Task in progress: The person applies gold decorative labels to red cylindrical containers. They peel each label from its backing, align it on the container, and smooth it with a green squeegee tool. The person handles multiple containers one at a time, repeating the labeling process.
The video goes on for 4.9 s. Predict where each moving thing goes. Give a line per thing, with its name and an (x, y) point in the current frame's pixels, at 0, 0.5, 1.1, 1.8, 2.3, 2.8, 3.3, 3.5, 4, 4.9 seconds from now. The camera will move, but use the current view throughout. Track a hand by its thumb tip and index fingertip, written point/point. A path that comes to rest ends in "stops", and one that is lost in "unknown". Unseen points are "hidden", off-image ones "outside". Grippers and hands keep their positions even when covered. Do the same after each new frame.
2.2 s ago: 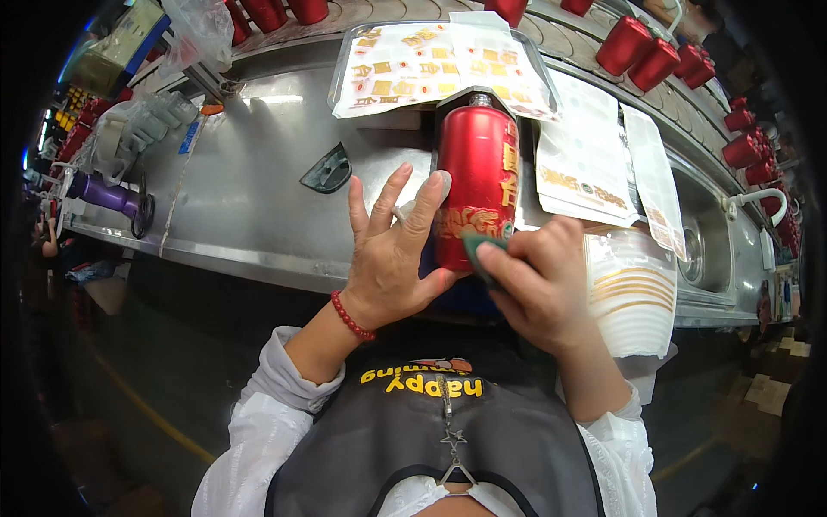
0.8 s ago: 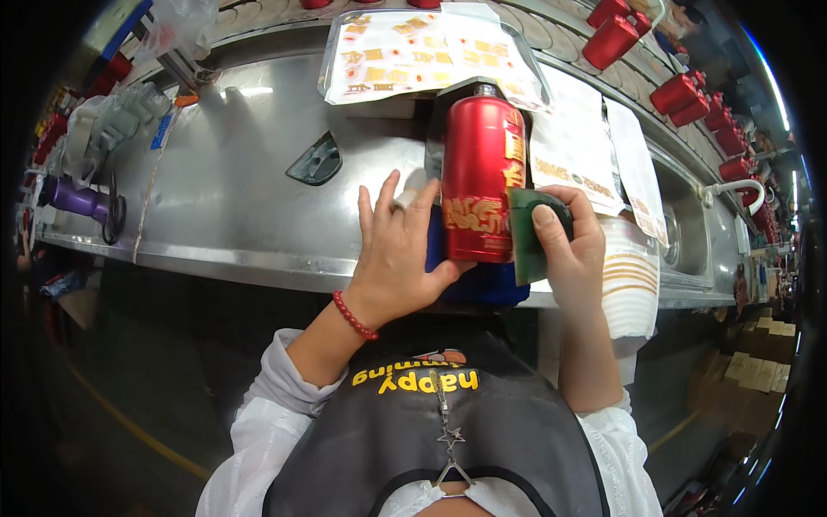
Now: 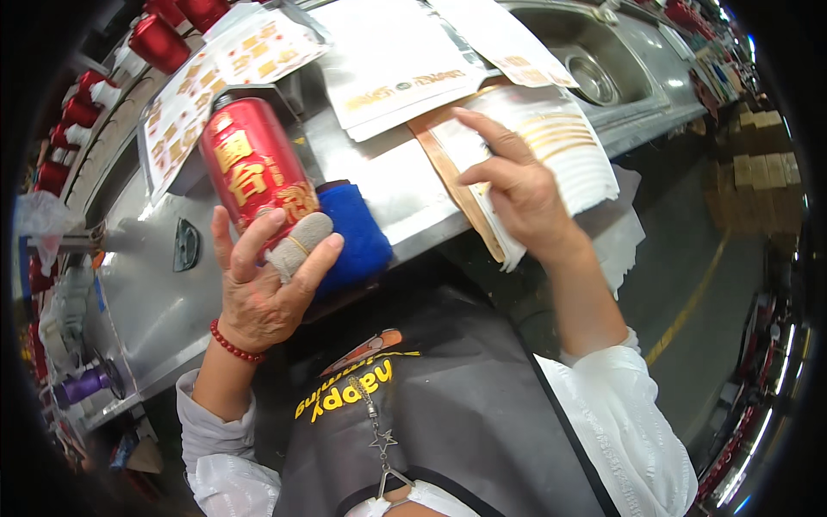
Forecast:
red bottle with gold decoration: (258, 171) (259, 183) (245, 187) (243, 193) (263, 178) stops
thin gold label strip: hidden (531, 186) (379, 244) (314, 267) (313, 246) (317, 243) stops
left hand: (309, 264)/(335, 241) (294, 251)/(213, 203) (320, 286)/(273, 222) (294, 282)/(295, 271) (274, 258)/(275, 263) (282, 248)/(256, 238) (281, 248)/(250, 234) (286, 246)/(248, 233) (292, 247)/(244, 224) (290, 250)/(246, 222)
right hand: (487, 182)/(459, 170) (541, 194)/(537, 183) (419, 243)/(408, 240) (332, 259)/(328, 251) (333, 230)/(351, 223) (335, 227)/(355, 223) (335, 221)/(357, 216) (335, 223)/(356, 219) stops

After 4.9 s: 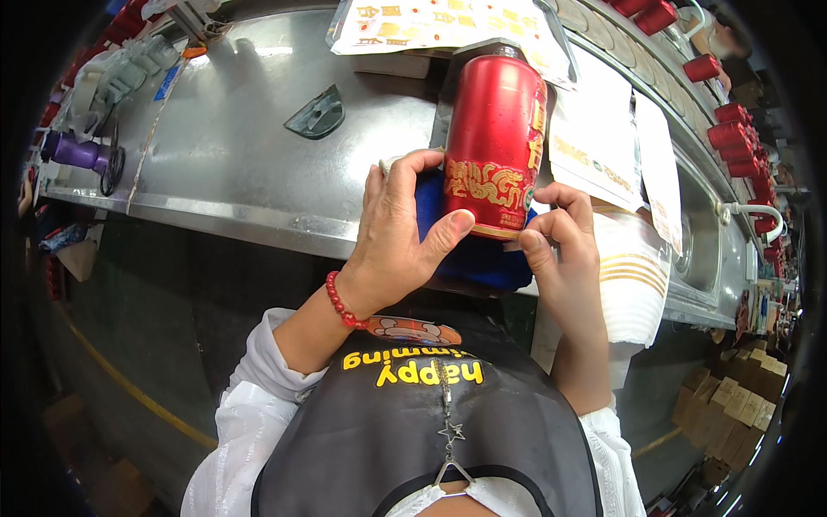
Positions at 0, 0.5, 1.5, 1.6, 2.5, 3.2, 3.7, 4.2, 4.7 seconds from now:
left hand: (474, 220)/(434, 157) (484, 225)/(437, 154) (436, 248)/(449, 205) (438, 254)/(463, 224) (458, 218)/(441, 160) (460, 214)/(444, 158) (436, 256)/(461, 251) (447, 248)/(466, 258) (437, 242)/(456, 256)
right hand: (520, 233)/(527, 240) (519, 232)/(526, 242) (515, 232)/(534, 240) (514, 233)/(534, 241) (514, 233)/(535, 238) (517, 233)/(536, 239) (516, 236)/(526, 241) (528, 254)/(541, 259) (532, 251)/(542, 258)

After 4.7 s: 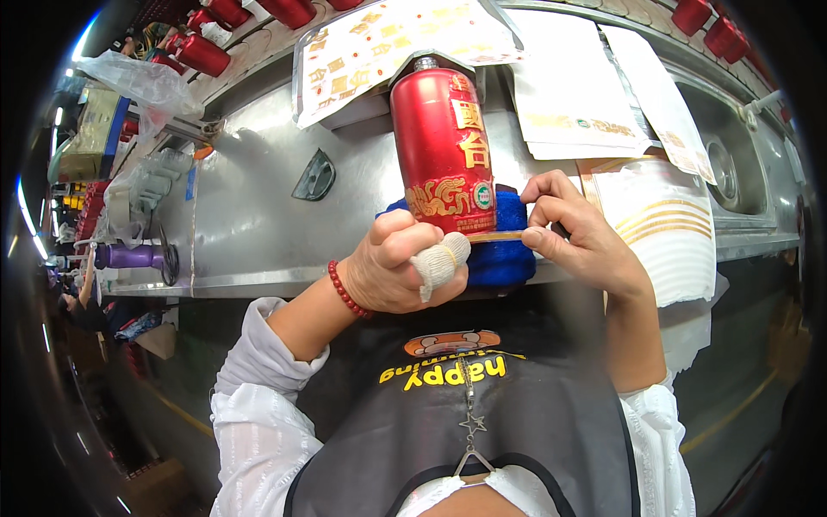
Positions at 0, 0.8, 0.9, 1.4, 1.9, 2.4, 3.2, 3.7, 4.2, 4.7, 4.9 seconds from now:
thin gold label strip: (491, 237) (489, 233) (496, 232) (486, 233) (479, 233) (485, 232) (476, 234) (483, 233) (475, 235) (482, 233) (465, 237)
left hand: (439, 257)/(455, 266) (444, 254)/(463, 265) (449, 252)/(470, 263) (443, 256)/(460, 262) (437, 262)/(452, 264) (443, 261)/(460, 265) (439, 260)/(458, 264) (447, 257)/(463, 262) (442, 229)/(414, 176) (460, 230)/(414, 168) (468, 244)/(424, 168)
right hand: (522, 240)/(542, 242) (518, 235)/(538, 240) (518, 234)/(538, 239) (512, 233)/(531, 235) (509, 232)/(532, 234) (505, 233)/(529, 232) (495, 231)/(521, 230) (495, 230)/(516, 228) (515, 231)/(539, 231) (516, 228)/(538, 228) (507, 229)/(531, 230)

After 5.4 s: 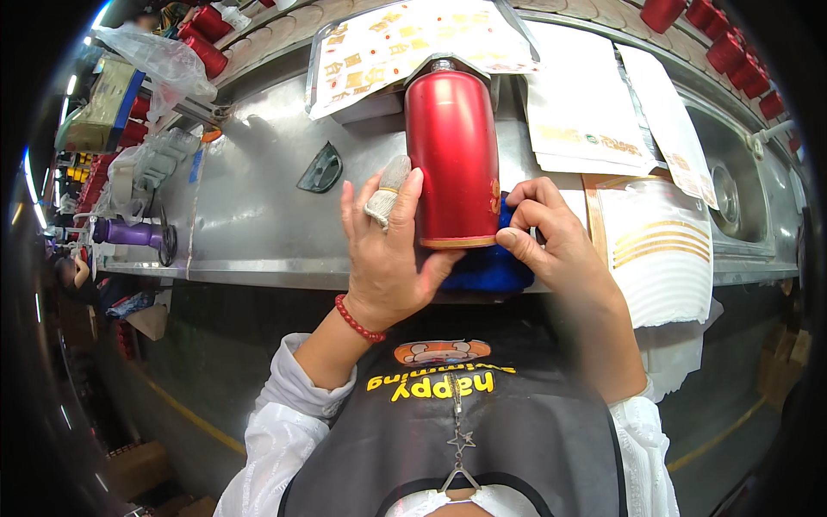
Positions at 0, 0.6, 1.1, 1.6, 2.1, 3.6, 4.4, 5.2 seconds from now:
red bottle with gold decoration: (452, 155) (452, 157) (451, 156) (453, 154) (460, 149) (468, 138) (462, 143) (453, 154)
thin gold label strip: (460, 242) (468, 243) (466, 243) (472, 243) (487, 232) (490, 206) hidden (473, 240)
left hand: (465, 250)/(420, 170) (448, 242)/(393, 164) (461, 242)/(402, 162) (468, 237)/(407, 157) (454, 234)/(406, 171) (497, 205)/(431, 151) (465, 218)/(415, 164) (464, 232)/(411, 161)
right hand: (498, 238)/(518, 237) (498, 265)/(494, 230) (495, 268)/(477, 240) (499, 269)/(478, 241) (513, 258)/(517, 213) (518, 242)/(519, 199) (522, 256)/(514, 222) (509, 272)/(484, 234)

